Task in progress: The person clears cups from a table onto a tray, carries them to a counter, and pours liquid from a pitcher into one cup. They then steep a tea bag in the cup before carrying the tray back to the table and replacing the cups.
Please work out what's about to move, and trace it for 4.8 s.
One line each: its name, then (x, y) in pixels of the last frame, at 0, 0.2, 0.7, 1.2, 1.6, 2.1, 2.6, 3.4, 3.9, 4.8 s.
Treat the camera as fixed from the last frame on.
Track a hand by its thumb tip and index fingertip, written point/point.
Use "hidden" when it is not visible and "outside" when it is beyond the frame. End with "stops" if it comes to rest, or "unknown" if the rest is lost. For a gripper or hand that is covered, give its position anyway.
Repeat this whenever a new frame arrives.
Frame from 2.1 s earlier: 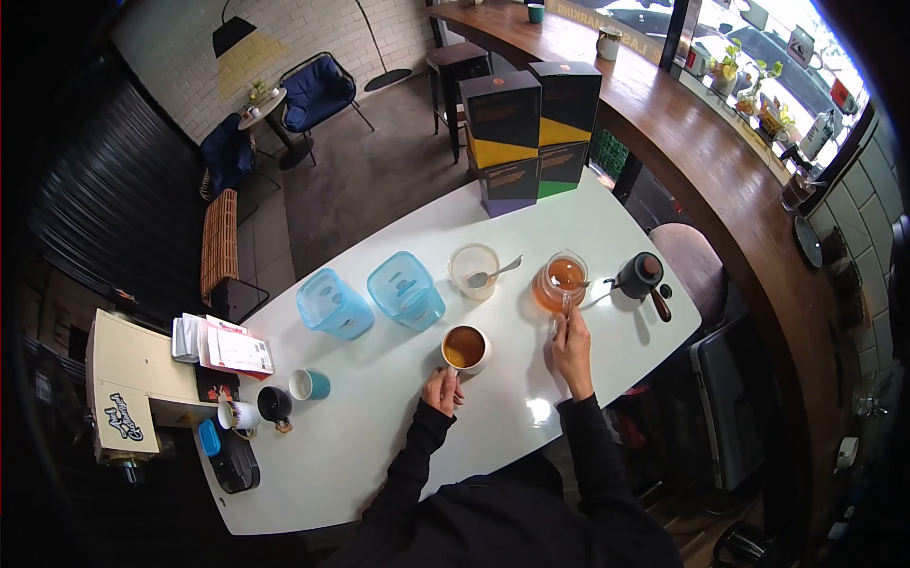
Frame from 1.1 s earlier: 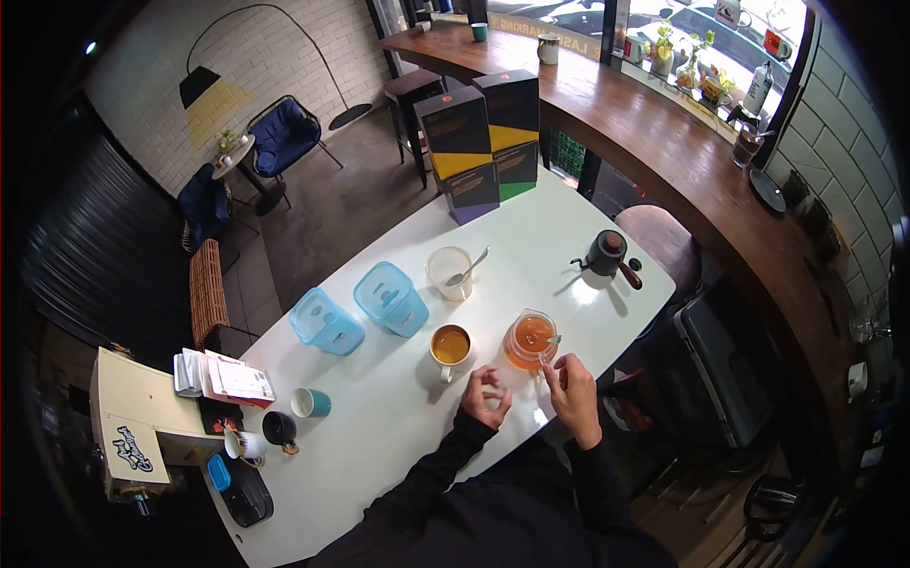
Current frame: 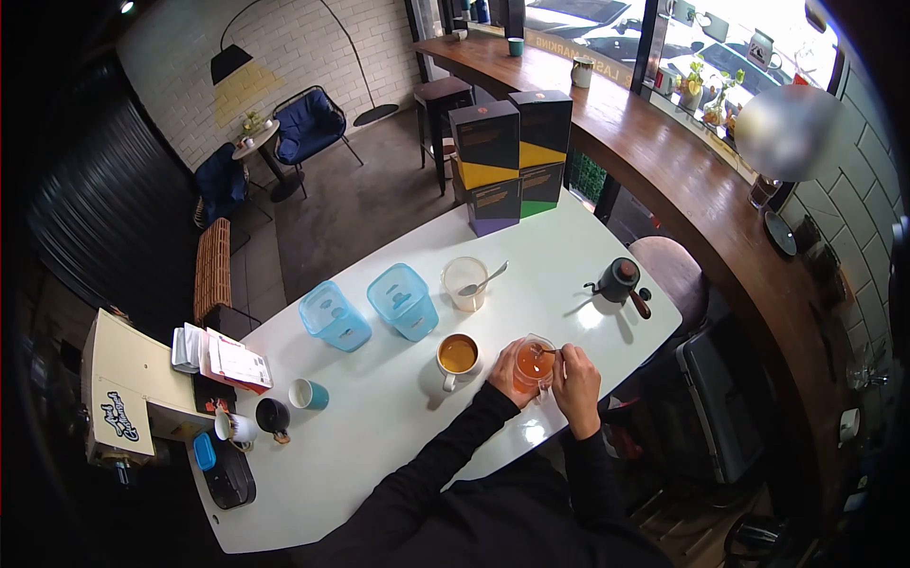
glass tea pitcher: (533, 364) (528, 369) (526, 371) (523, 375) (524, 374) (523, 375) (523, 375) (529, 382) stops
metal spoon: (546, 352) (540, 354) (536, 371) (531, 356) (539, 380) (535, 377) (538, 378) (541, 380) stops
left hand: (543, 383)/(522, 335) (540, 389)/(517, 341) (537, 393)/(511, 345) (538, 391)/(511, 345) (540, 393)/(510, 345) (493, 412)/(486, 381) (439, 376)/(428, 365) (460, 377)/(453, 378) (466, 380)/(460, 381) (469, 381)/(471, 392)
right hand: (558, 351)/(564, 357) (552, 351)/(555, 350) (546, 379)/(544, 375) (541, 360)/(543, 356) (548, 373)/(553, 374) (543, 372)/(551, 384) (543, 371)/(543, 389) (550, 368)/(559, 380) (558, 366)/(563, 365) (560, 359)/(566, 373)

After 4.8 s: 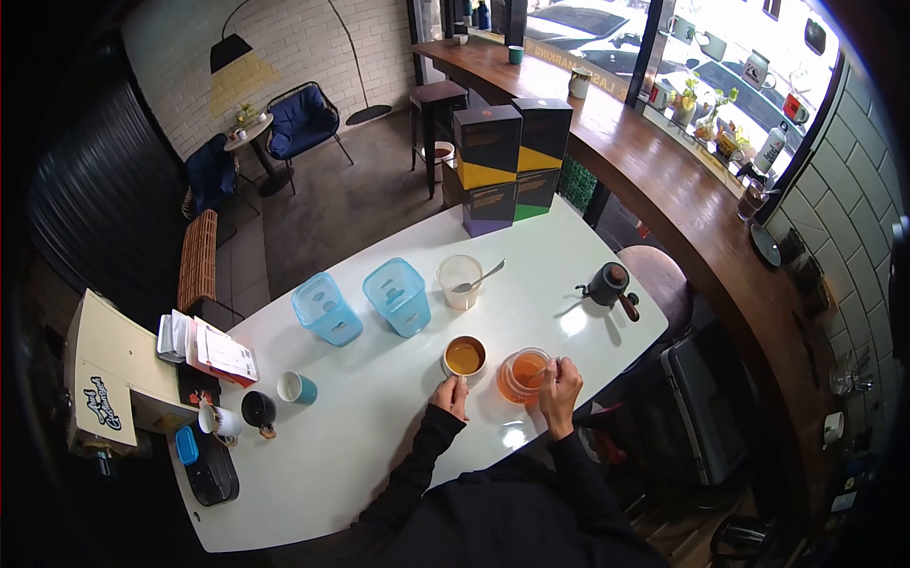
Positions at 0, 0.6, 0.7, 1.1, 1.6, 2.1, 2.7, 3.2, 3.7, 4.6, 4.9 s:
large white mug: (464, 359) (473, 371) (473, 373) (475, 369) (483, 375) stops
glass tea pitcher: (525, 376) (525, 375) (525, 375) (525, 374) (532, 364) (526, 362) (521, 353) (529, 343) stops
metal spoon: (537, 372) (537, 372) (538, 370) (535, 368) (539, 358) (530, 355) hidden hidden hidden hidden hidden
right hand: (553, 357)/(558, 371) (553, 360)/(560, 375) (553, 356)/(560, 374) (554, 350)/(558, 369) (554, 341)/(566, 356) (540, 339)/(559, 344) (528, 333)/(552, 334) (539, 319)/(566, 321) stops

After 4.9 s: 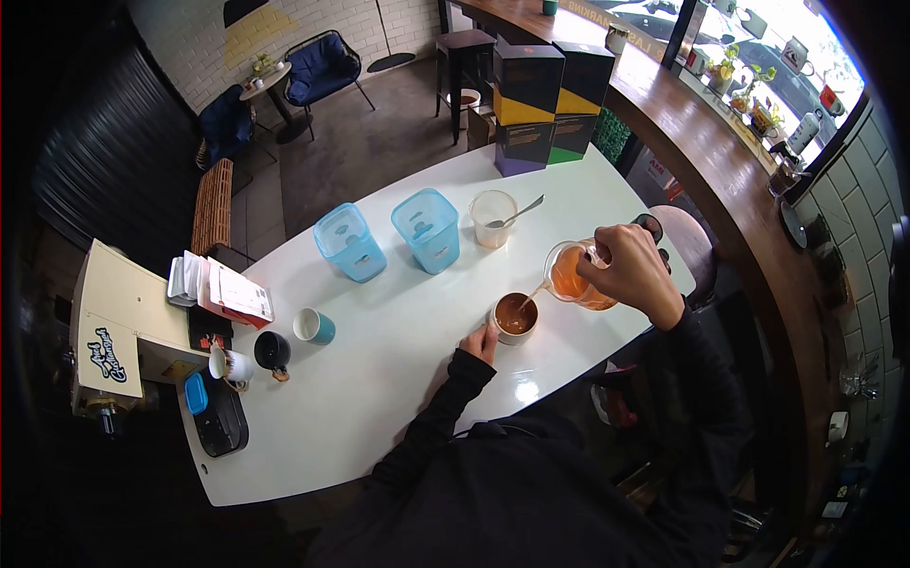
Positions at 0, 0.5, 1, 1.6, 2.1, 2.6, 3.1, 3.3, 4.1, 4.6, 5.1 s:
large white mug: (515, 317) (514, 317) (513, 318) (514, 318) (508, 316) (438, 329) (431, 355) (435, 350) stops
glass tea pitcher: (579, 275) (558, 298) (554, 303) (566, 306) (578, 306) (566, 302) stops
metal spoon: hidden hidden hidden (572, 303) (592, 299) (585, 294) stops
left hand: (492, 321)/(490, 332) (492, 321)/(490, 332) (493, 321)/(490, 332) (492, 322)/(496, 343) (484, 323)/(489, 339) (416, 339)/(424, 358) (416, 364)/(424, 381) (426, 359)/(428, 371) (375, 473)/(382, 465) outside outside
right hand: (587, 252)/(612, 255) (564, 283)/(583, 280) (558, 288)/(579, 287) (577, 284)/(598, 297) (599, 286)/(607, 305) (591, 287)/(594, 306) (584, 351)/(603, 342) (559, 382)/(574, 373) (433, 423)/(435, 424) outside outside

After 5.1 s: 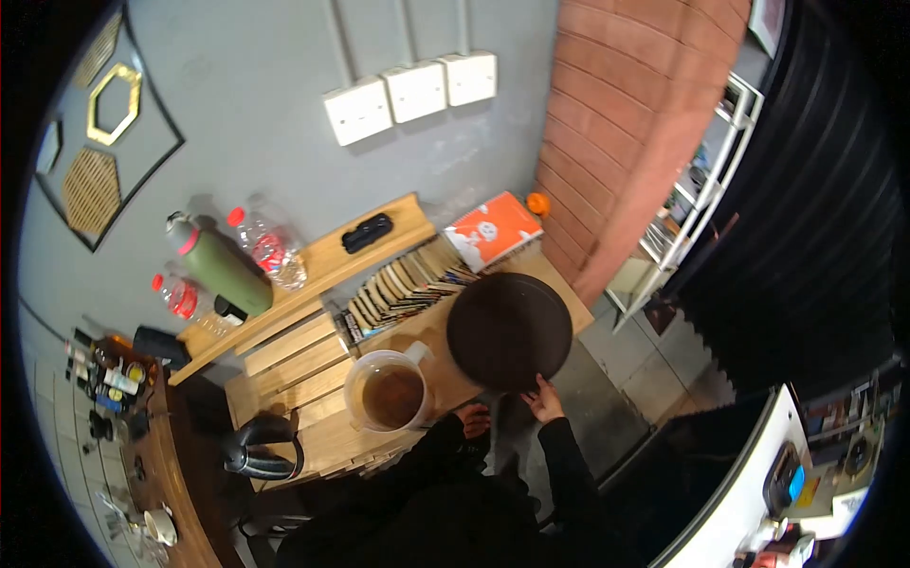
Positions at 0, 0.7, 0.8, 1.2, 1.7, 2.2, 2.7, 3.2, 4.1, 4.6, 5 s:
large white mug: outside outside outside outside outside outside outside outside (801, 352) (819, 353) (815, 374)
round dark brown tray: (509, 332) (532, 354) (545, 358) (615, 389) (700, 527) (691, 560) (705, 548) (734, 489) (794, 349) (810, 360) (840, 356)
left hand: (473, 397)/(481, 402) (452, 421)/(448, 430) (453, 421)/(450, 429) (495, 397)/(501, 403) (659, 439)/(663, 452) (686, 502)/(673, 514) (706, 487)/(693, 501) (728, 425)/(718, 441) (763, 329)/(760, 343) (789, 330)/(785, 342) (807, 346)/(801, 355)
right hand: (536, 372)/(534, 371) (566, 400)/(569, 394) (578, 405)/(581, 400) (633, 443)/(642, 436) (660, 563)/(664, 553) outside outside outside (803, 363)/(794, 363) (821, 354)/(813, 355) (830, 391)/(827, 394)

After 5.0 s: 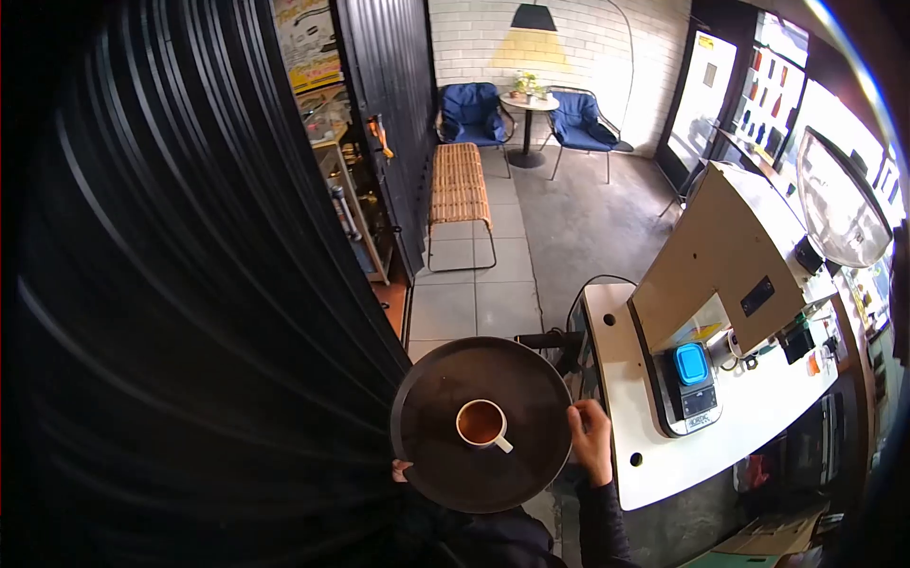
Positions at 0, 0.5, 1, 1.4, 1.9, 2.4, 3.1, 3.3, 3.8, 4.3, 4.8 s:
large white mug: (482, 425) (472, 330) (486, 245) (495, 186) (515, 165) (537, 145) (540, 118) (537, 127) (519, 115) (514, 102) (501, 113)
round dark brown tray: (482, 425) (474, 326) (484, 243) (490, 184) (513, 163) (535, 142) (539, 116) (537, 126) (520, 115) (514, 103) (501, 117)
left hand: (396, 445)/(415, 443) (397, 340)/(413, 344) (414, 259)/(428, 263) (439, 182)/(449, 189) (471, 165)/(465, 177) (494, 145)/(490, 159) (505, 123)/(501, 136) (506, 117)/(503, 128) (499, 108)/(496, 118) (496, 95)/(498, 104) (486, 107)/(487, 116)
right hand: (570, 406)/(569, 407) (546, 312)/(537, 313) (545, 232)/(542, 245) (544, 181)/(539, 192) (557, 148)/(555, 157) (571, 129)/(571, 136) (572, 105)/(567, 108) (573, 101)/(567, 104) (553, 96)/(550, 98) (538, 100)/(540, 99) (528, 104)/(531, 100)

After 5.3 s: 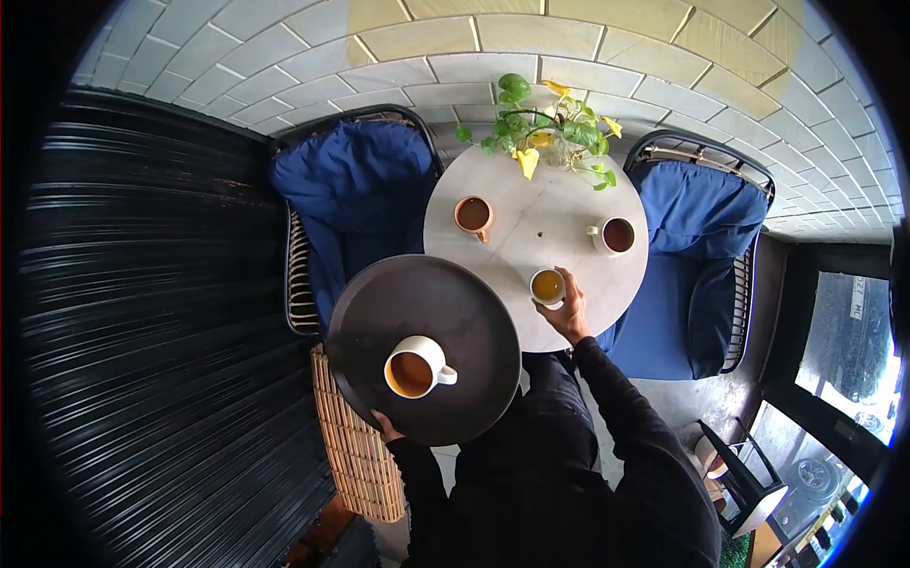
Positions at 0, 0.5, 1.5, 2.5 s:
large white mug: (415, 368) (438, 367) (475, 355) (522, 305)
round dark brown tray: (422, 349) (441, 350) (470, 339) (414, 384)
small white cup with gold handle: (547, 288) (547, 297) (576, 280) (576, 280)
left hand: (369, 406)/(381, 393) (385, 405)/(393, 394) (410, 387)/(424, 383) (375, 431)/(378, 431)
right hand: (536, 297)/(557, 265) (538, 306)/(557, 272) (532, 333)/(543, 281) (514, 321)/(526, 278)

